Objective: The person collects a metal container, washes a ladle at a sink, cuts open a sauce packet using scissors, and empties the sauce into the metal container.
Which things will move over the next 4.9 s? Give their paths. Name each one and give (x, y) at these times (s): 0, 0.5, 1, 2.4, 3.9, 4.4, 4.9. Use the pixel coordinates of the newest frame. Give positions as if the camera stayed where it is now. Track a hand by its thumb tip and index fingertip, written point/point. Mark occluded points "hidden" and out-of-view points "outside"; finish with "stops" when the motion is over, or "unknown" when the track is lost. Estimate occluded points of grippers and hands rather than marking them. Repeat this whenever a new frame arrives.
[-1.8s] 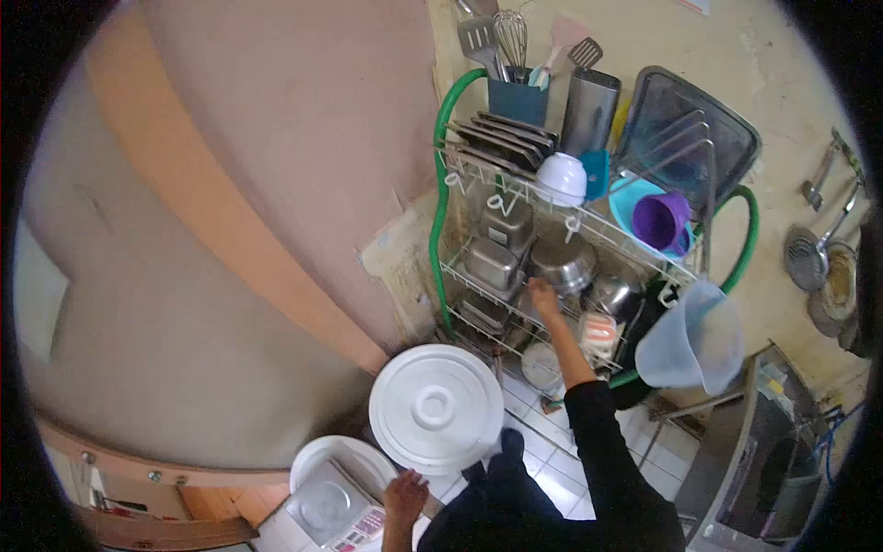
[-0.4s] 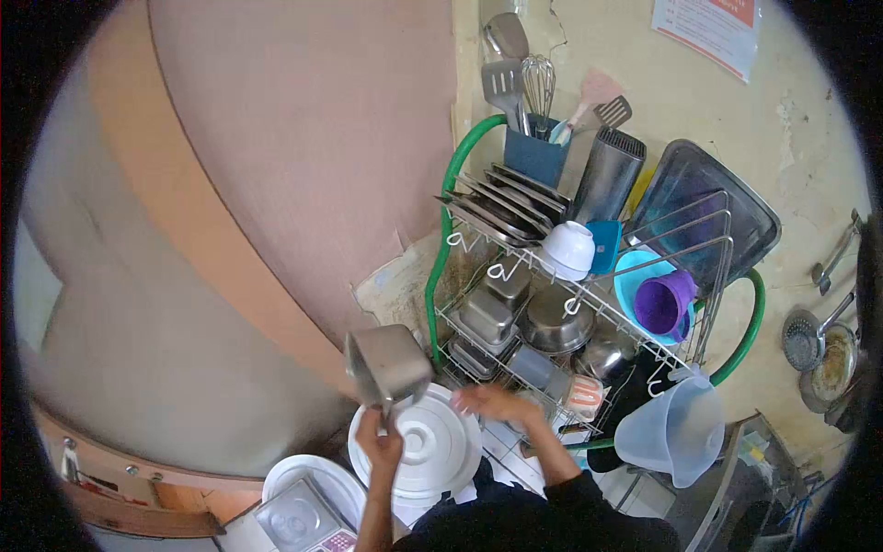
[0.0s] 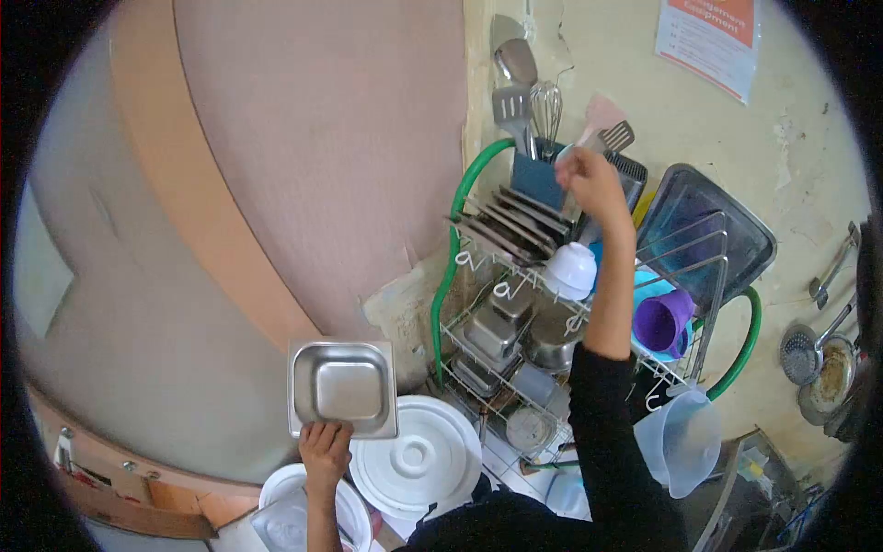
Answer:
square metal container: (342, 389) (337, 403) (334, 419) (354, 455) (379, 495) (401, 447) (412, 457)
left hand: (342, 442)/(347, 430) (347, 451)/(346, 436) (342, 457)/(342, 442) (353, 487)/(356, 473) (411, 519)/(406, 516) (418, 540)/(404, 537) (415, 492)/(411, 487)
right hand: (568, 173)/(563, 169) (547, 107)/(567, 75) (558, 108)/(569, 96) (530, 134)/(530, 134) (386, 480)/(385, 473) (415, 443)/(424, 430) (422, 448)/(426, 445)

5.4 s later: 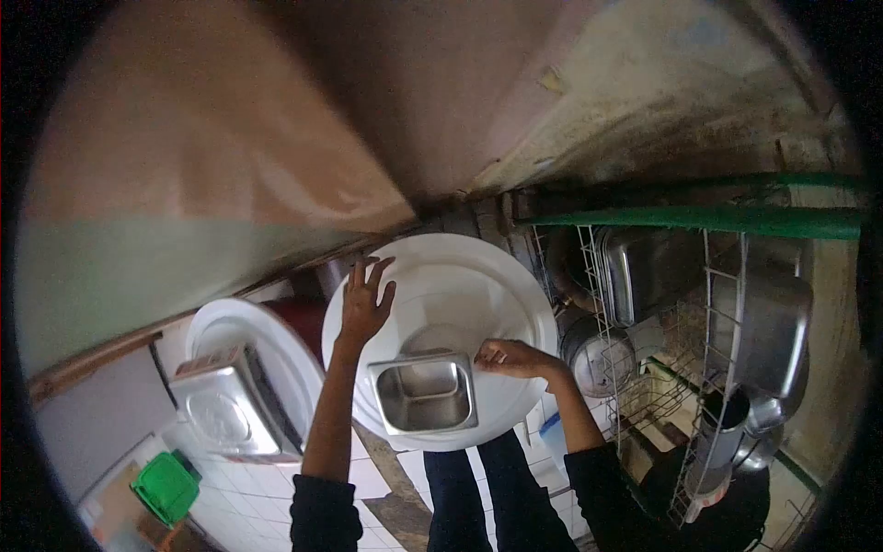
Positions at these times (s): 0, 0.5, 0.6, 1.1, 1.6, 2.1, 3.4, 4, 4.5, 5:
left hand: (393, 285)/(392, 261) (432, 285)/(437, 256) (430, 284)/(434, 254) (431, 282)/(434, 256) (431, 285)/(433, 257) (431, 291)/(438, 261) outside outside outside outside
right hand: (480, 364)/(485, 361) (552, 237)/(553, 232) (554, 221)/(554, 218) (563, 221)/(563, 219) (562, 209)/(561, 206) (569, 304)/(563, 292) outside outside outside outside

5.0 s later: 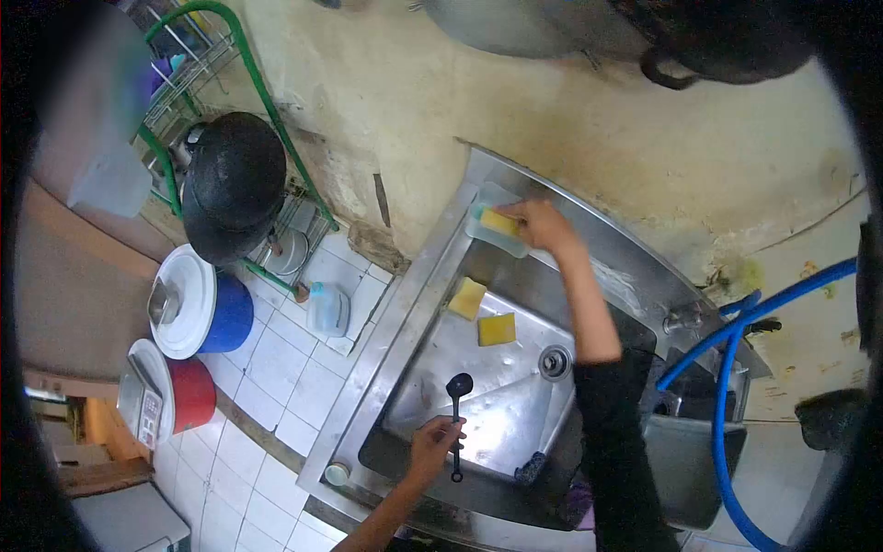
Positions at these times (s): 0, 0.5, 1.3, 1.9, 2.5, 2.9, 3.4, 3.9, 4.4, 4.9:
small black ladle: (457, 418) (454, 407) (604, 444) (567, 494) hidden hidden hidden (563, 488) (571, 479) (554, 453)
yellow sponge: (499, 222) (494, 210) (553, 495) (609, 463) (588, 441) (589, 464) (607, 433) (577, 454) (590, 440) (574, 454)
left hand: (458, 427)/(463, 423) (455, 414)/(460, 410) (607, 452)/(604, 448) (606, 437)/(615, 445) (607, 432)/(591, 447) (596, 427)/(575, 460) (601, 449)/(588, 454) (596, 424)/(608, 439) (592, 433)/(598, 436) (601, 433)/(606, 437)
right hand: (521, 224)/(501, 207) (502, 218)/(494, 212) (568, 496)/(562, 477) (621, 472)/(634, 457) (586, 452)/(603, 437) (595, 472)/(604, 452) (604, 439)/(603, 441) (601, 447)/(601, 436) (600, 442)/(607, 441) (591, 445)/(583, 445)

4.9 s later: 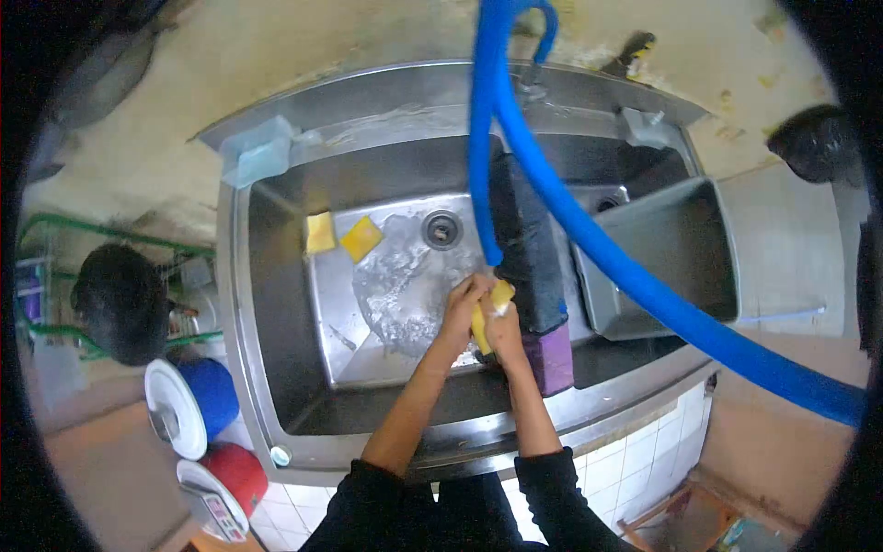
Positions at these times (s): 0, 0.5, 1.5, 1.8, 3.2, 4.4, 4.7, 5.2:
small black ladle: (458, 324) (434, 307) (438, 292) hidden (480, 285) hidden hidden hidden
yellow sponge: (491, 312) (497, 361) (248, 146) stops
left hand: (476, 278)/(492, 278) (407, 258)/(415, 267) (448, 291)/(448, 285) (489, 270)/(489, 269) (469, 260)/(496, 260) (454, 273)/(463, 262) (478, 293)/(475, 257) (488, 287)/(497, 273)
right hand: (482, 296)/(482, 300) (490, 359)/(493, 341) (443, 245)/(439, 246) (468, 241)/(463, 264) (487, 236)/(489, 219) (435, 270)/(438, 264) (456, 256)/(460, 259) (562, 137)/(570, 130)

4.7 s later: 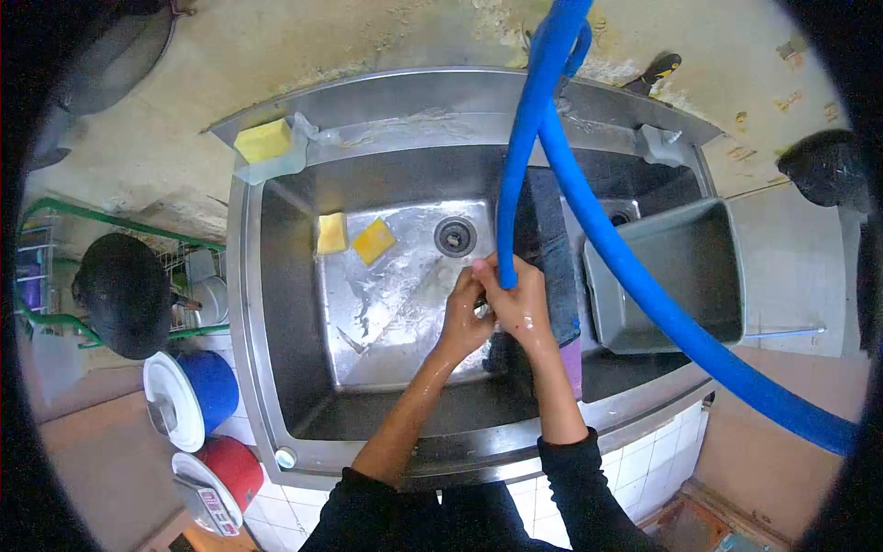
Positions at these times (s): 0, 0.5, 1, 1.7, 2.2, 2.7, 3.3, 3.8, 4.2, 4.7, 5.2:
square metal container: (161, 415) (161, 415) (161, 415) (161, 415) (161, 415) (161, 415) (154, 444) outside outside outside outside
small black ladle: hidden hidden (500, 322) (291, 392) (273, 373) (146, 408) (149, 431) outside outside outside outside
left hand: (497, 307)/(497, 271) (508, 302)/(518, 287) (495, 329)/(505, 325) (226, 550)/(177, 533) outside outside outside outside outside outside unknown
right hand: (480, 271)/(483, 273) (585, 153)/(593, 146) (583, 130)/(590, 124) (300, 420)/(298, 390) (276, 394)/(292, 373) (153, 419)/(152, 406) (158, 439)/(161, 437) outside outside outside unknown

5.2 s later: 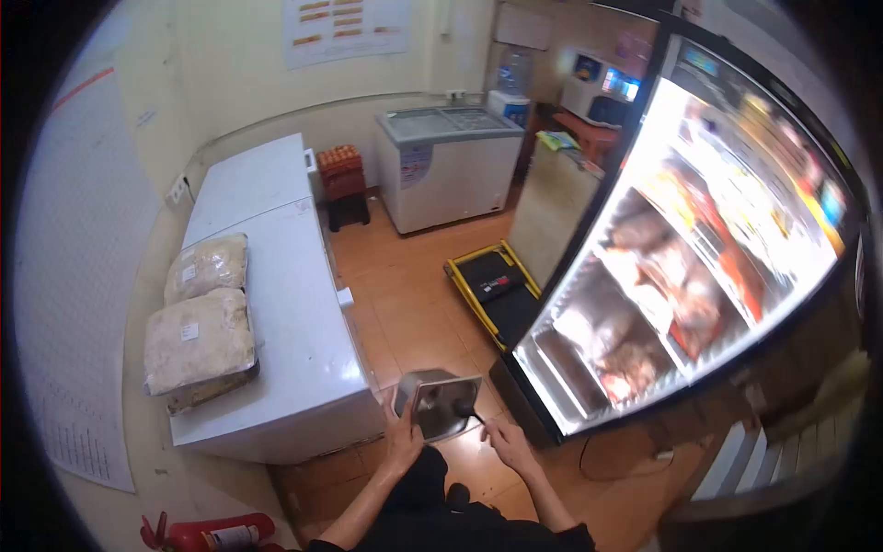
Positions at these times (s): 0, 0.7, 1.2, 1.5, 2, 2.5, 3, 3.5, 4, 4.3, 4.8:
square metal container: (439, 404) (455, 147) (455, 109) (480, 126) (551, 139) (592, 126) (590, 126) hidden hidden hidden hidden
small black ladle: (473, 415) (492, 191) (494, 137) (497, 118) (555, 130) (600, 127) (593, 127) hidden hidden hidden hidden
left hand: (411, 423)/(415, 391) (439, 154)/(420, 135) (444, 110)/(442, 100) (468, 121)/(466, 119) (542, 130)/(546, 131) (586, 119)/(586, 120) (590, 126)/(588, 127) (599, 148)/(595, 149) (646, 202)/(645, 205) stops
right hand: (491, 424)/(487, 436) (478, 191)/(477, 197) (494, 140)/(495, 143) (498, 121)/(499, 122) (550, 130)/(554, 131) (602, 134)/(605, 136) (623, 164)/(623, 167) (650, 221)/(648, 222) (662, 274)/(664, 277) (665, 285)/(667, 289) (664, 293)/(666, 295)

